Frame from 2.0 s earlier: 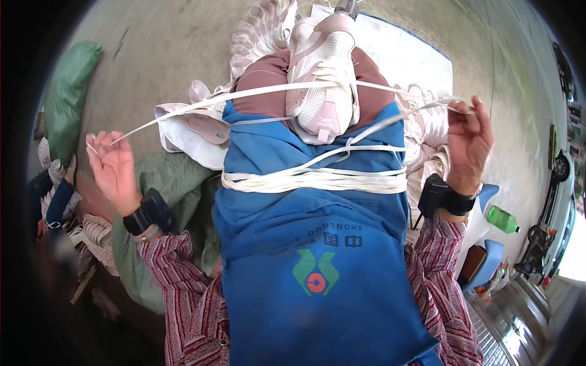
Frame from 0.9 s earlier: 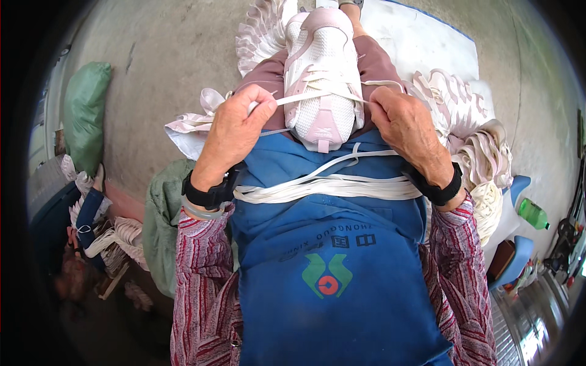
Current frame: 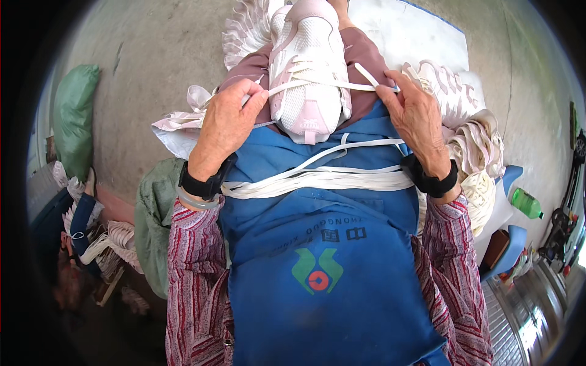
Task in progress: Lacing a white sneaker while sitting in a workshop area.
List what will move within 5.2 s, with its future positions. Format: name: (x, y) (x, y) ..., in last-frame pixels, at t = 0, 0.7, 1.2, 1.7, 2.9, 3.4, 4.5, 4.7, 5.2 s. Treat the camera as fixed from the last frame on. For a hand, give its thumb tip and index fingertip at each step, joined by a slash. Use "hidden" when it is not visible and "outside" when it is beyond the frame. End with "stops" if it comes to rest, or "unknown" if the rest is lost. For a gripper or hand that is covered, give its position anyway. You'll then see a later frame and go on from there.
white and pink sneaker: (309, 71) (309, 71) (309, 71) (309, 71) (310, 69) (313, 62) (317, 66) stops
white shoelace: (309, 81) (310, 81) (308, 80) (307, 77) (309, 78) (304, 69) (318, 75) (319, 76) (323, 75)
left hand: (263, 93)/(257, 93) (261, 91)/(255, 92) (258, 87)/(252, 85) (261, 103)/(265, 98) (281, 90)/(270, 85) (332, 107)/(307, 100) (283, 98)/(285, 97) (283, 93)/(281, 96) (287, 73)/(283, 75)
right hand: (380, 90)/(389, 74) (363, 90)/(362, 88) (363, 82)/(362, 77) (374, 96)/(368, 90) (364, 80)/(363, 82) (357, 112)/(361, 96) (368, 103)/(364, 99) (367, 93)/(363, 88) (365, 81)/(363, 78)

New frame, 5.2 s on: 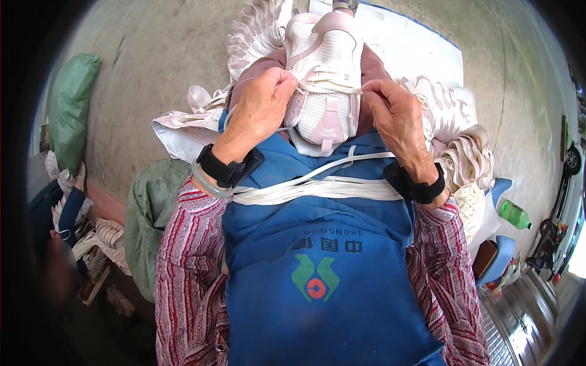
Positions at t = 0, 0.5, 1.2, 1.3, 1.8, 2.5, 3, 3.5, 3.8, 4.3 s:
left hand: (294, 82)/(288, 83) (296, 86)/(292, 91) (299, 88)/(292, 94) (302, 85)/(292, 87) (306, 108)/(299, 75) (296, 100)/(301, 83) (308, 92)/(309, 85) (300, 126)/(307, 116) (330, 160)/(336, 154) (311, 151)/(319, 141)
right hand: (369, 94)/(367, 92) (369, 101)/(366, 98) (361, 101)/(360, 102) (361, 102)/(361, 104) (348, 119)/(367, 97) (361, 108)/(359, 92) (354, 108)/(352, 97) (353, 110)/(353, 105) (357, 120)/(353, 110) (338, 161)/(336, 153)

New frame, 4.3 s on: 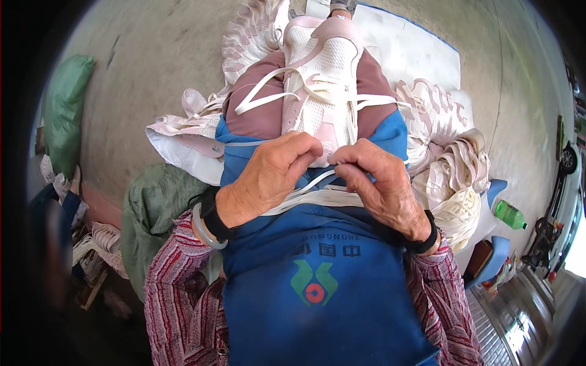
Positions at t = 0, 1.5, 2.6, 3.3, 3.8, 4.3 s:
left hand: (310, 161)/(319, 151) (308, 119)/(309, 111) (330, 133)/(336, 120) (304, 151)/(290, 142) (303, 120)/(303, 107) (311, 113)/(310, 105)
right hand: (339, 173)/(337, 164) (336, 122)/(341, 116) (355, 131)/(354, 127) (345, 128)/(349, 121) (378, 162)/(379, 153) (342, 126)/(348, 120)

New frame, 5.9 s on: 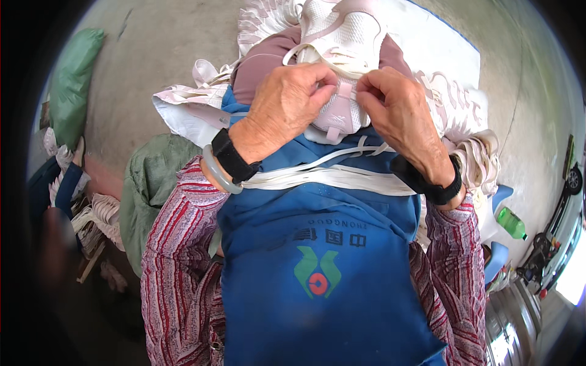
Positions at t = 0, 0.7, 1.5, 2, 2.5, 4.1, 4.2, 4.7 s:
white shoelace: (341, 66) (344, 67) (353, 80) (340, 81) (342, 78) (344, 74) (348, 69) (344, 74)
left hand: (331, 90)/(329, 83) (331, 94)/(330, 84) (328, 90)/(324, 86) (267, 108)/(264, 108) (315, 98)/(298, 99) (306, 81)/(306, 70) (328, 79)/(329, 67) (319, 73)/(317, 76)
right hand: (367, 93)/(367, 93) (352, 102)/(352, 92) (387, 109)/(390, 94) (373, 126)/(383, 109) (361, 106)/(375, 110) (378, 95)/(381, 90) (367, 89)/(369, 80) (370, 85)/(369, 95)

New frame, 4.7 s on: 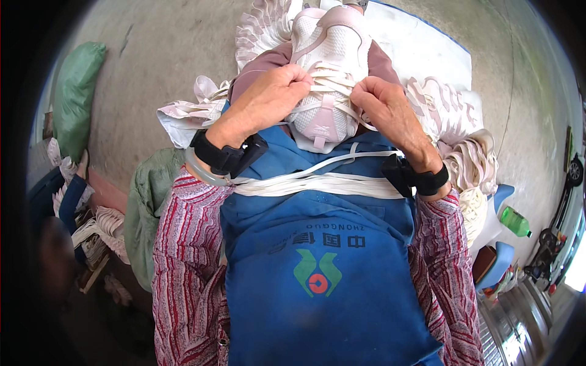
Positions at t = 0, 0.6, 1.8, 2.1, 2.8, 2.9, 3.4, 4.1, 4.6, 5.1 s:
white shoelace: (331, 84) (329, 83) (324, 84) (328, 84) (340, 95) (338, 95) (332, 93) (335, 91) (333, 94) (337, 84)
left hand: (308, 85)/(306, 88) (304, 77)/(296, 77) (305, 60)/(296, 52) (304, 106)/(305, 98) (312, 102)/(315, 98) (310, 106)/(316, 101) (303, 89)/(307, 70) (313, 92)/(302, 87) (314, 103)/(313, 96) (316, 103)/(319, 98)
right hand: (356, 92)/(357, 103) (353, 105)/(361, 99) (362, 115)/(366, 111) (362, 114)/(368, 116) (374, 122)/(373, 117) (381, 129)/(378, 121) (356, 125)/(358, 115) (356, 114)/(361, 106) (353, 118)/(355, 112) (356, 117)/(355, 110)

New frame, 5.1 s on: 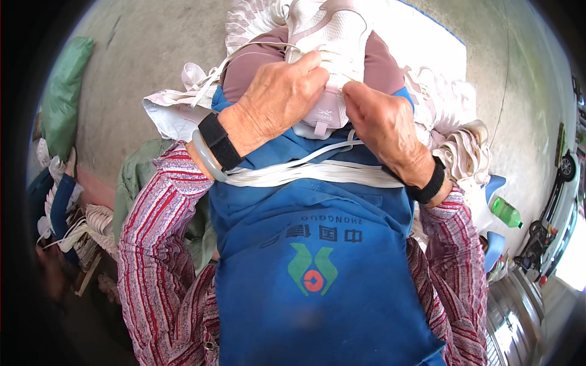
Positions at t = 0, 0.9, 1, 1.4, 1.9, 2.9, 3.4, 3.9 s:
white and pink sneaker: (330, 62) (330, 63) (329, 63) (325, 61) (325, 62) (332, 48) (335, 48) (325, 69)
white shoelace: (335, 70) (332, 73) (331, 71) (328, 68) (328, 73) (352, 84) (341, 83) (325, 82)
left hand: (313, 88)/(316, 83) (309, 75)/(292, 58) (308, 78)/(291, 69) (316, 76)/(295, 72) (308, 85)/(295, 76) (337, 86)/(345, 76) (326, 81)/(332, 75) (281, 80)/(281, 74)
right hand: (354, 104)/(353, 96) (355, 96)/(358, 89) (352, 95)/(356, 88) (351, 91)/(352, 83) (357, 86)/(351, 83) (362, 88)/(355, 89) (348, 94)/(340, 85) (362, 83)/(354, 86)

